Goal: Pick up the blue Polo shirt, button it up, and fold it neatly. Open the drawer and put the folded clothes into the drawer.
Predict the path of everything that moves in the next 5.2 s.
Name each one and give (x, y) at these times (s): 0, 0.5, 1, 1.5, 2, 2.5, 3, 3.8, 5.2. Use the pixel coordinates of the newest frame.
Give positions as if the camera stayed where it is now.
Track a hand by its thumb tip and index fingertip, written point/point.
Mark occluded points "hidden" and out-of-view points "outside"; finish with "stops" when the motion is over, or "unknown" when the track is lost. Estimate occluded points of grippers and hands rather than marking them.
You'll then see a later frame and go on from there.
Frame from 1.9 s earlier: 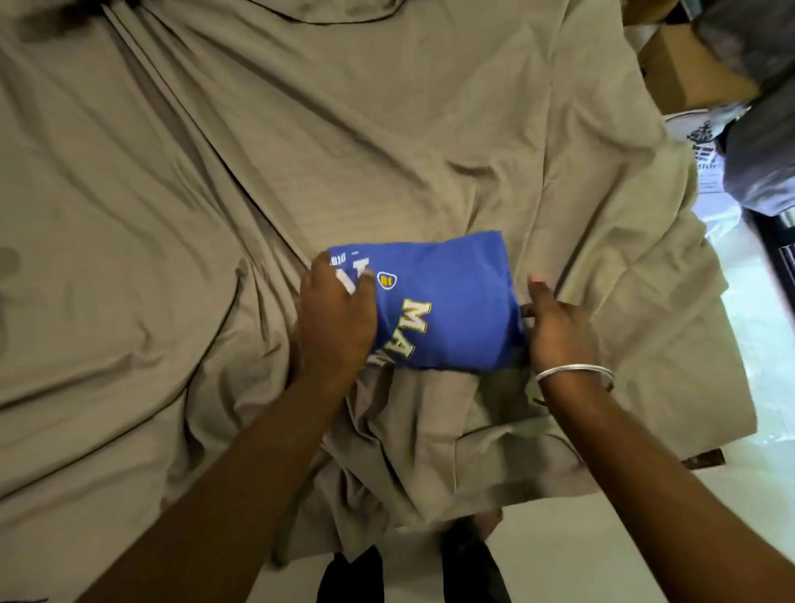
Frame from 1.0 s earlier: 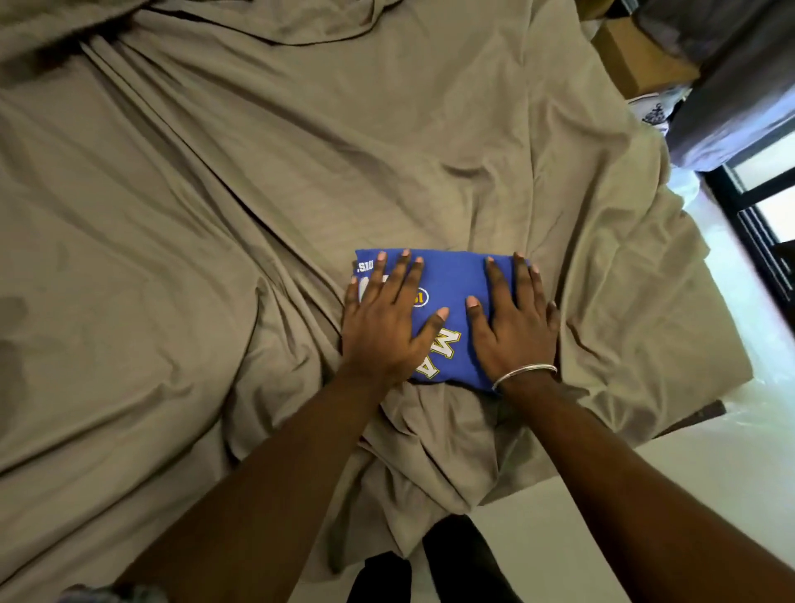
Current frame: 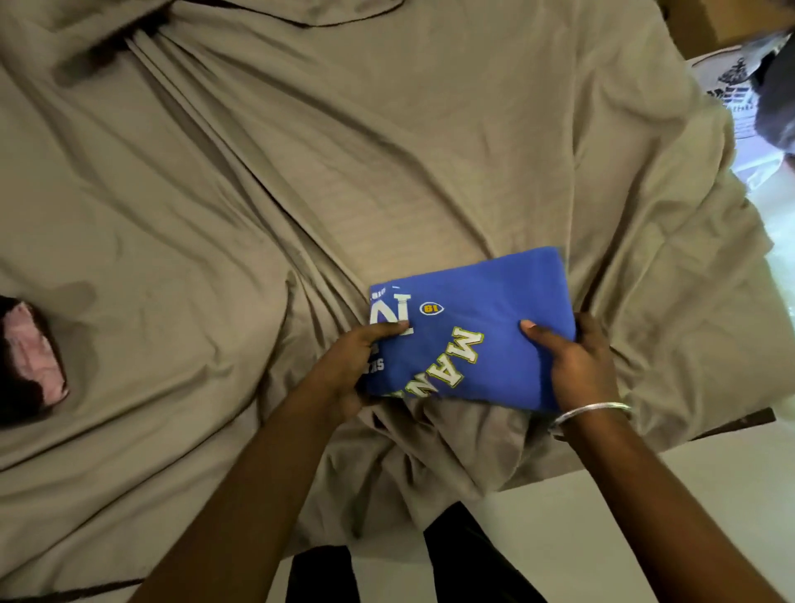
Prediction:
blue printed shirt: (472, 333) (269, 367) (3, 302) (69, 325) (57, 314) (57, 314) hidden hidden hidden
left hand: (411, 330)/(421, 329) (34, 434)/(48, 399) outside outside outside outside unknown
right hand: (516, 321)/(540, 318) (211, 394)/(250, 377) outside outside (80, 444)/(84, 443) outside outside outside outside

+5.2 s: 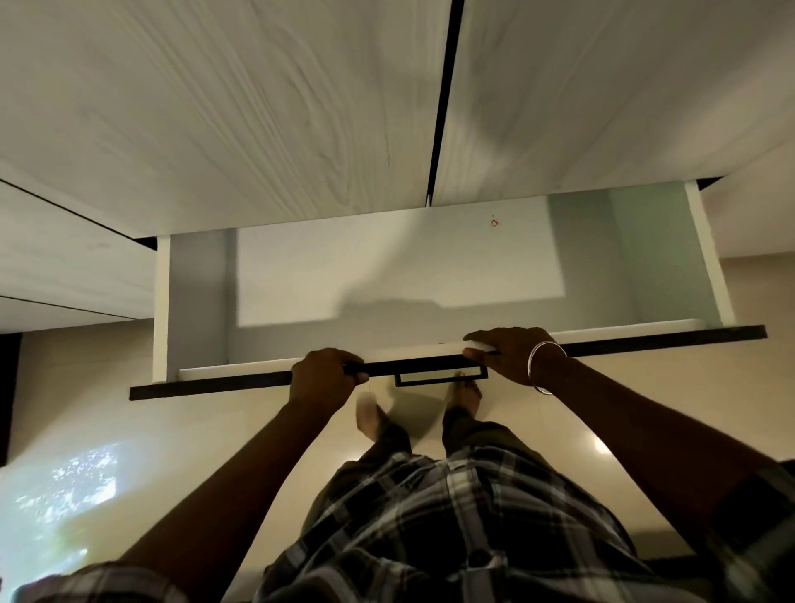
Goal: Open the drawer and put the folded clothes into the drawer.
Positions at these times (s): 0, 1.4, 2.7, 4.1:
white drawer with black handle: (435, 292) (441, 332) hidden hidden
left hand: (366, 371)/(362, 360) (386, 448)/(373, 448) outside outside
right hand: (467, 348)/(468, 335) (478, 440)/(493, 413) outside outside

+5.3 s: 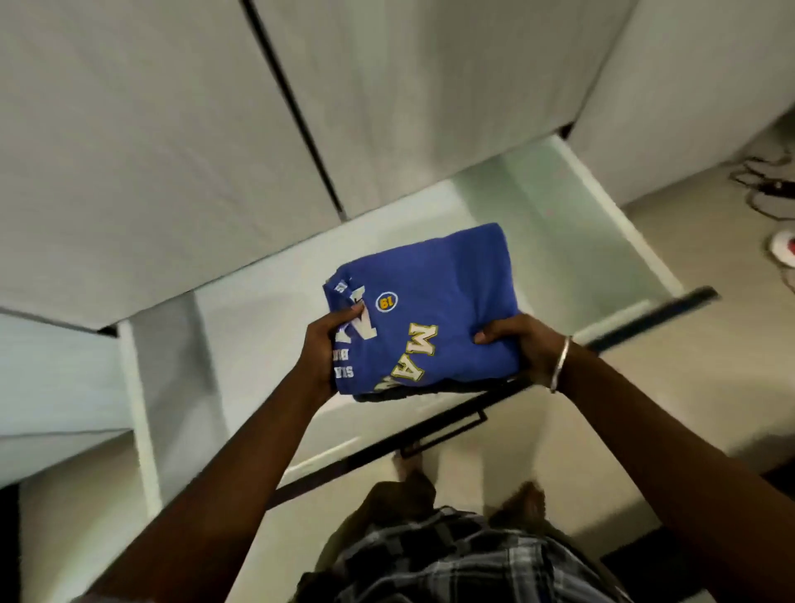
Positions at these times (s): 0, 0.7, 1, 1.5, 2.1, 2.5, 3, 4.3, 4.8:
blue printed shirt: (425, 313) (283, 402) (283, 405) (229, 428) (244, 417) stops
folded black and pink clothes: (429, 392) (299, 452) (300, 455) hidden hidden hidden hidden hidden hidden
left hand: (366, 310)/(381, 303) (226, 432)/(239, 434) (192, 440)/(138, 429) (168, 437)/(133, 438) (237, 420)/(186, 393) (470, 358)/(465, 322) outside outside unknown
right hand: (479, 341)/(455, 325) (330, 408)/(336, 396) (293, 387)/(314, 368) (250, 428)/(279, 384) (317, 388)/(334, 375) (550, 360)/(552, 357) outside outside unknown

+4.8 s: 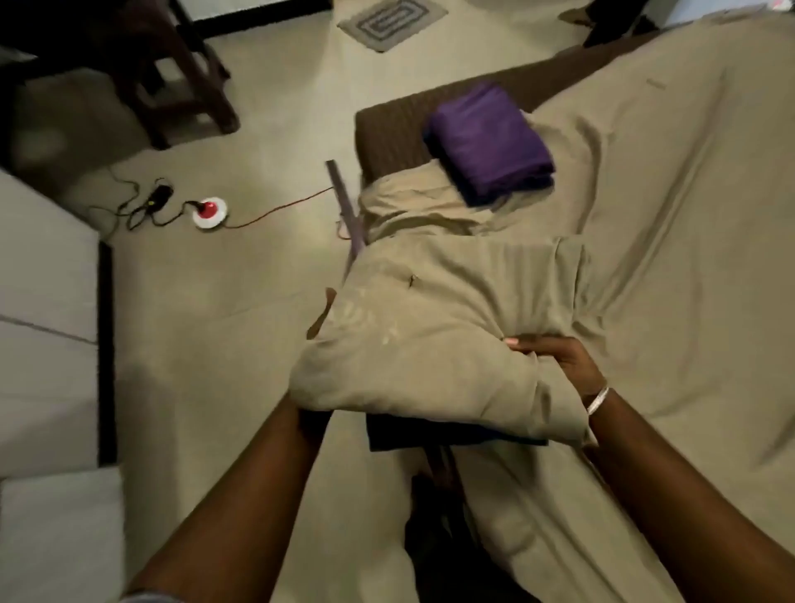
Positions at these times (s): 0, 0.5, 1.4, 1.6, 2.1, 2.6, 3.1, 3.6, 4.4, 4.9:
folded khaki and blue trousers: (365, 423) outside outside outside outside outside outside stops
folded purple and navy clothes: (489, 143) (489, 143) (489, 143) (489, 143) (489, 143) (489, 143) (489, 143) (489, 143) (485, 139) (507, 129)

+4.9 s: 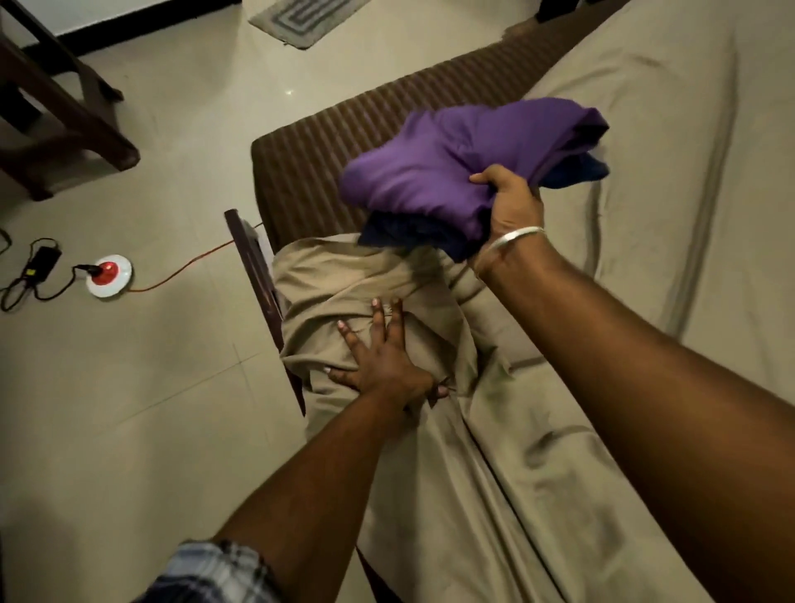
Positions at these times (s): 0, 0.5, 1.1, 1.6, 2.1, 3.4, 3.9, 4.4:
folded purple and navy clothes: (470, 168) outside hidden hidden outside hidden hidden hidden
left hand: (444, 379)/(391, 301) outside/(39, 491) unknown
right hand: (461, 178)/(478, 162) outside unknown

